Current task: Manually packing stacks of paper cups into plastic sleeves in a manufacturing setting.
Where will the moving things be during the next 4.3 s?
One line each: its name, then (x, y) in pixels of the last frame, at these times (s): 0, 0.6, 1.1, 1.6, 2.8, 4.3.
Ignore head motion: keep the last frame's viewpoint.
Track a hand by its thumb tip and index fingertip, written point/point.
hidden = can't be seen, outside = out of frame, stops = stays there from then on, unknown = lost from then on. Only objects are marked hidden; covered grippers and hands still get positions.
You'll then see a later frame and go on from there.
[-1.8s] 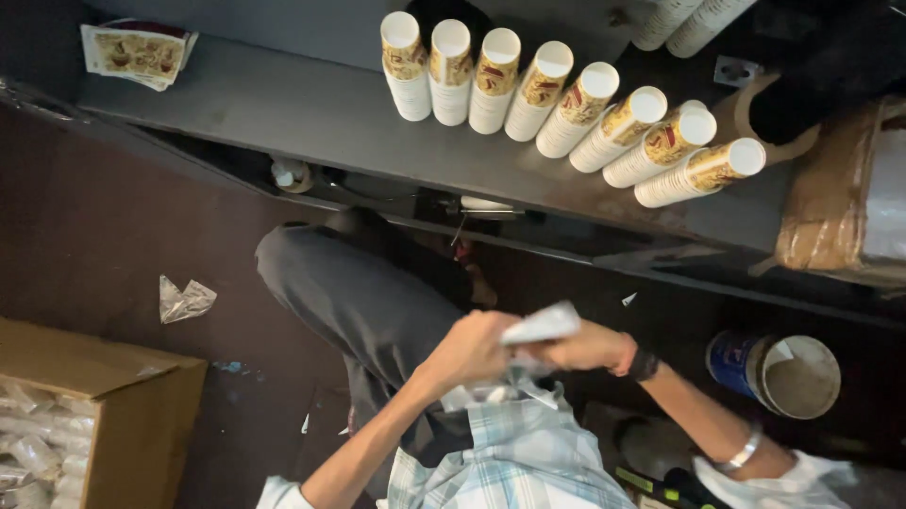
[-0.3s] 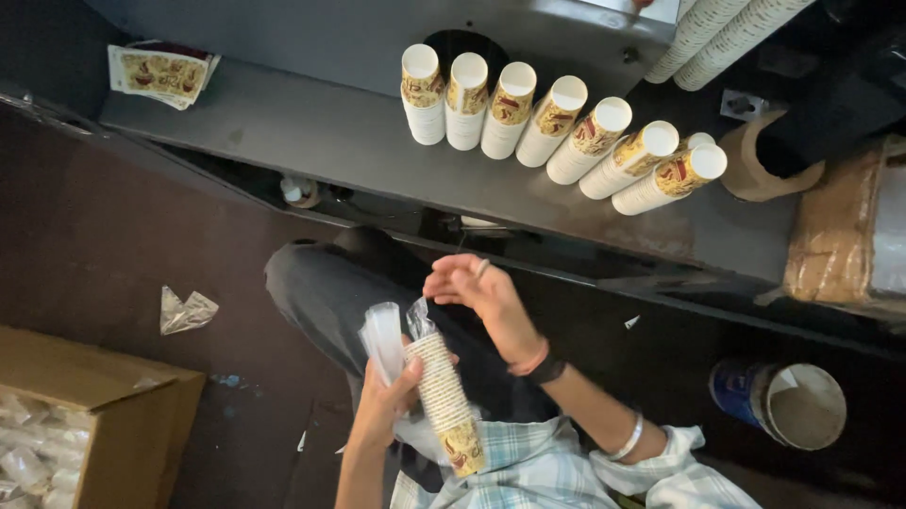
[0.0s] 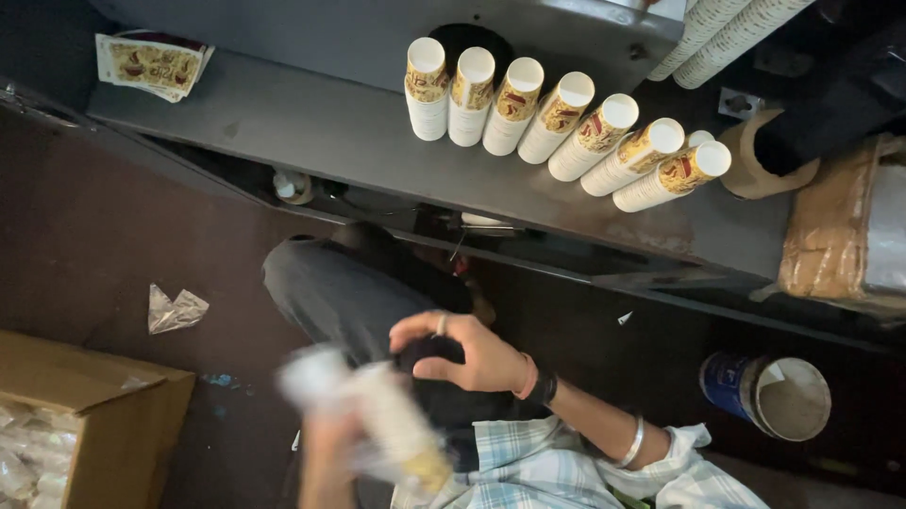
bundle of clear plastic sleeves: (320, 385) (392, 353) (368, 368) (367, 339) (655, 212) (175, 502)
single clear plastic sleeve: hidden hidden (409, 347) (430, 378) (718, 207) hidden
left hand: (375, 400)/(384, 376) (398, 359)/(364, 310) (397, 356)/(408, 360) (417, 338)/(419, 331) (707, 183)/(705, 175) (275, 476)/(283, 444)
right hand: (414, 370)/(401, 333) (397, 371)/(391, 355) (421, 334)/(417, 331) (426, 322)/(411, 310) (782, 137)/(780, 135) (437, 299)/(424, 288)

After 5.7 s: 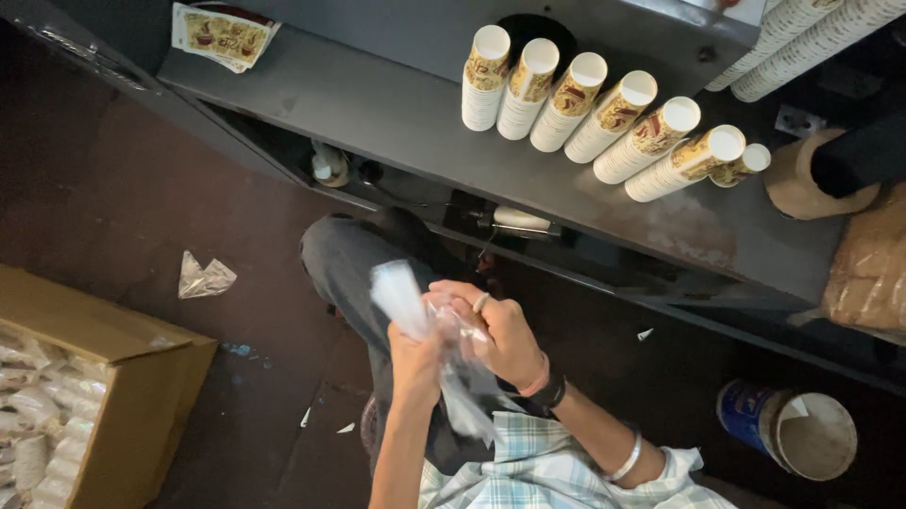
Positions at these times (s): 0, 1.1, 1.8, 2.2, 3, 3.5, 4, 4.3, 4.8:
bundle of clear plastic sleeves: (413, 322) (626, 206) (509, 274) (421, 344) (272, 389) (421, 340) (425, 328) (437, 310) (437, 308)
stack of printed paper cups: (685, 164) (685, 164) (485, 343) (472, 379) hidden hidden hidden hidden hidden
single clear plastic sleeve: (460, 346) (703, 208) (490, 339) (470, 356) hidden hidden hidden hidden hidden
single clear plastic sleeve: hidden hidden hidden hidden hidden hidden (479, 319) (484, 342) (446, 392)
left hand: (450, 311)/(451, 305) (690, 189)/(687, 188) (541, 261)/(542, 263) (460, 341)/(462, 324) (296, 391)/(266, 341) (434, 366)/(423, 331) (448, 315)/(455, 315) (475, 307)/(473, 295) (483, 314)/(482, 320)
right hand: (460, 298)/(438, 296) (746, 141)/(744, 143) (550, 288)/(528, 289) (487, 271)/(464, 285) (450, 314)/(439, 298) (446, 335)/(439, 307) (496, 295)/(488, 302) (489, 289)/(475, 277) (508, 306)/(513, 328)

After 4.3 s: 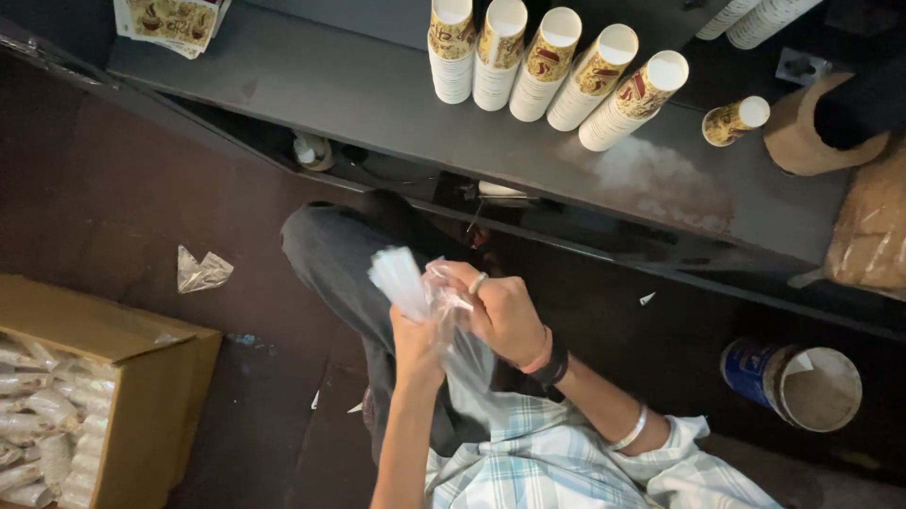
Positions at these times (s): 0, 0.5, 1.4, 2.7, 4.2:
bundle of clear plastic sleeves: (411, 300) (404, 301) (603, 170) (390, 352) (471, 292)
stack of printed paper cups: (633, 102) (633, 102) (633, 102) (441, 403) hidden
single clear plastic sleeve: (456, 332) (417, 387) (660, 128) (439, 393) hidden
left hand: (449, 295)/(448, 283) (451, 305)/(453, 310) (632, 99)/(633, 94) (401, 366)/(410, 333) (473, 262)/(474, 280)
right hand: (452, 281)/(439, 269) (478, 295)/(486, 316) (696, 51)/(702, 39) (431, 346)/(421, 321) (844, 12)/outside

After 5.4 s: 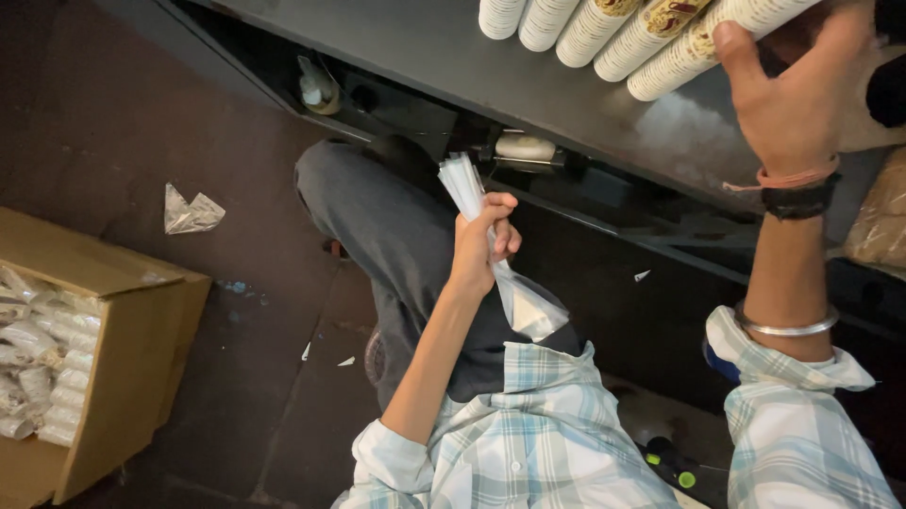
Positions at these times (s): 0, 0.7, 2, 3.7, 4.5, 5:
stack of printed paper cups: hidden (776, 74) (749, 74) (718, 72) stops
stack of printed paper cups: hidden hidden hidden (821, 78) (772, 97) (754, 103)
left hand: (503, 207)/(510, 204) (504, 205)/(513, 202) (496, 199)/(509, 191) (487, 199)/(500, 194) (485, 194)/(502, 190) (463, 181)/(517, 182)
right hand: (735, 55)/(779, 2) (765, 104)/(833, 64) (792, 75)/(859, 43) (852, 115)/outside (775, 124)/(829, 86) (813, 113)/(837, 75)

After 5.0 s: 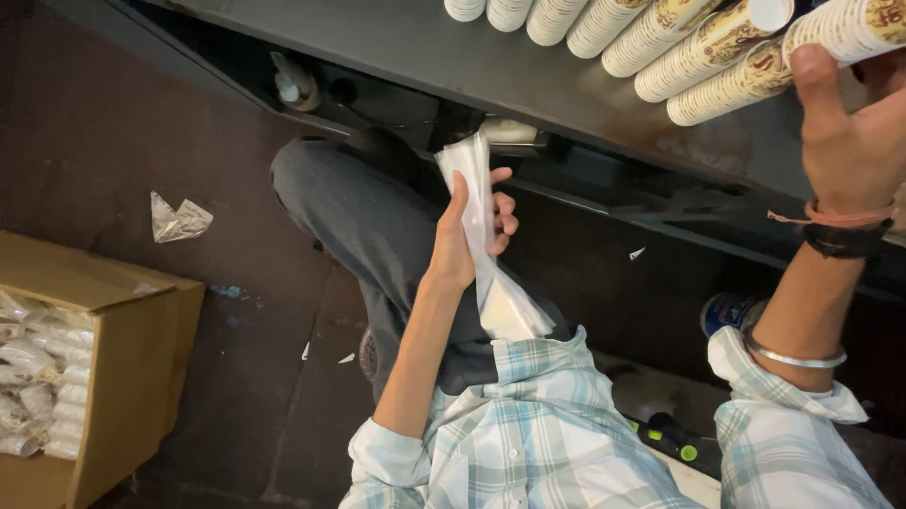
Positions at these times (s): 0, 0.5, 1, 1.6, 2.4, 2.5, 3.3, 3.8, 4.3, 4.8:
stack of printed paper cups: (736, 83) (736, 83) (736, 83) (736, 83) (753, 63) (762, 64) (730, 74) stops
short stack of printed paper cups: (849, 28) hidden hidden hidden outside stops
short stack of printed paper cups: hidden hidden hidden hidden hidden hidden (757, 114) (747, 115) (754, 109) (844, 90)
left hand: (450, 173)/(506, 171) (454, 173)/(502, 173) (454, 177)/(500, 178) (455, 180)/(498, 180) (458, 170)/(500, 170) (458, 169)/(500, 169) (462, 171)/(501, 172) (461, 170)/(501, 171) (456, 169)/(502, 171) (503, 217)/(515, 196)
right hand: (805, 85)/(828, 45) (869, 43)/(863, 16) (858, 48)/(868, 19) (888, 28)/(872, 27) (727, 76)/(767, 55) (740, 75)/(780, 60) (720, 132)/(767, 113) (761, 86)/(803, 58) (701, 136)/(761, 108) (792, 122)/(887, 73)

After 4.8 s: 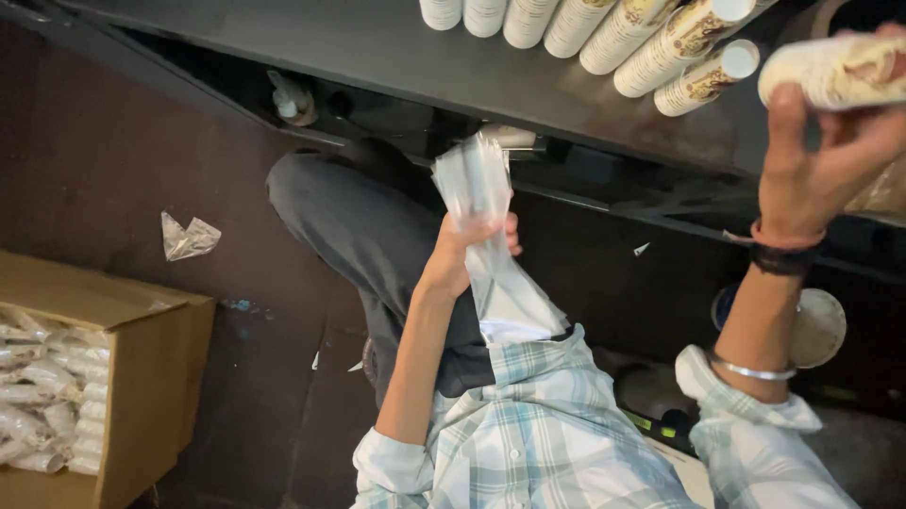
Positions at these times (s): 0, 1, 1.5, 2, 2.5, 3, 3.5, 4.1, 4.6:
bundle of clear plastic sleeves: (486, 238) (409, 291) (358, 291) (384, 292) (522, 278) (684, 186) (531, 168) (386, 264) (225, 451)
stack of printed paper cups: (705, 79) (705, 79) (705, 79) (705, 79) (705, 79) (705, 79) (609, 218) (420, 328) (217, 398)
single clear plastic sleeve: hidden (425, 237) (424, 261) (461, 327) (554, 351) (824, 151) (603, 211) (424, 303) (219, 395)
left hand: (495, 222)/(507, 199) (417, 323)/(416, 298) (385, 279)/(392, 258) (411, 292)/(422, 275) (522, 312)/(527, 302) (739, 106)/(738, 104) (558, 144)/(568, 145) (425, 285)/(426, 258) (163, 440)/(190, 417)
right hand: (783, 110)/(880, 53) (433, 197)/(433, 203) (409, 235)/(392, 222) (429, 244)/(431, 266) (533, 315)/(506, 299) (845, 64)/(840, 64) (614, 133)/(610, 123) (427, 222)/(418, 243) (396, 303)/(384, 288)

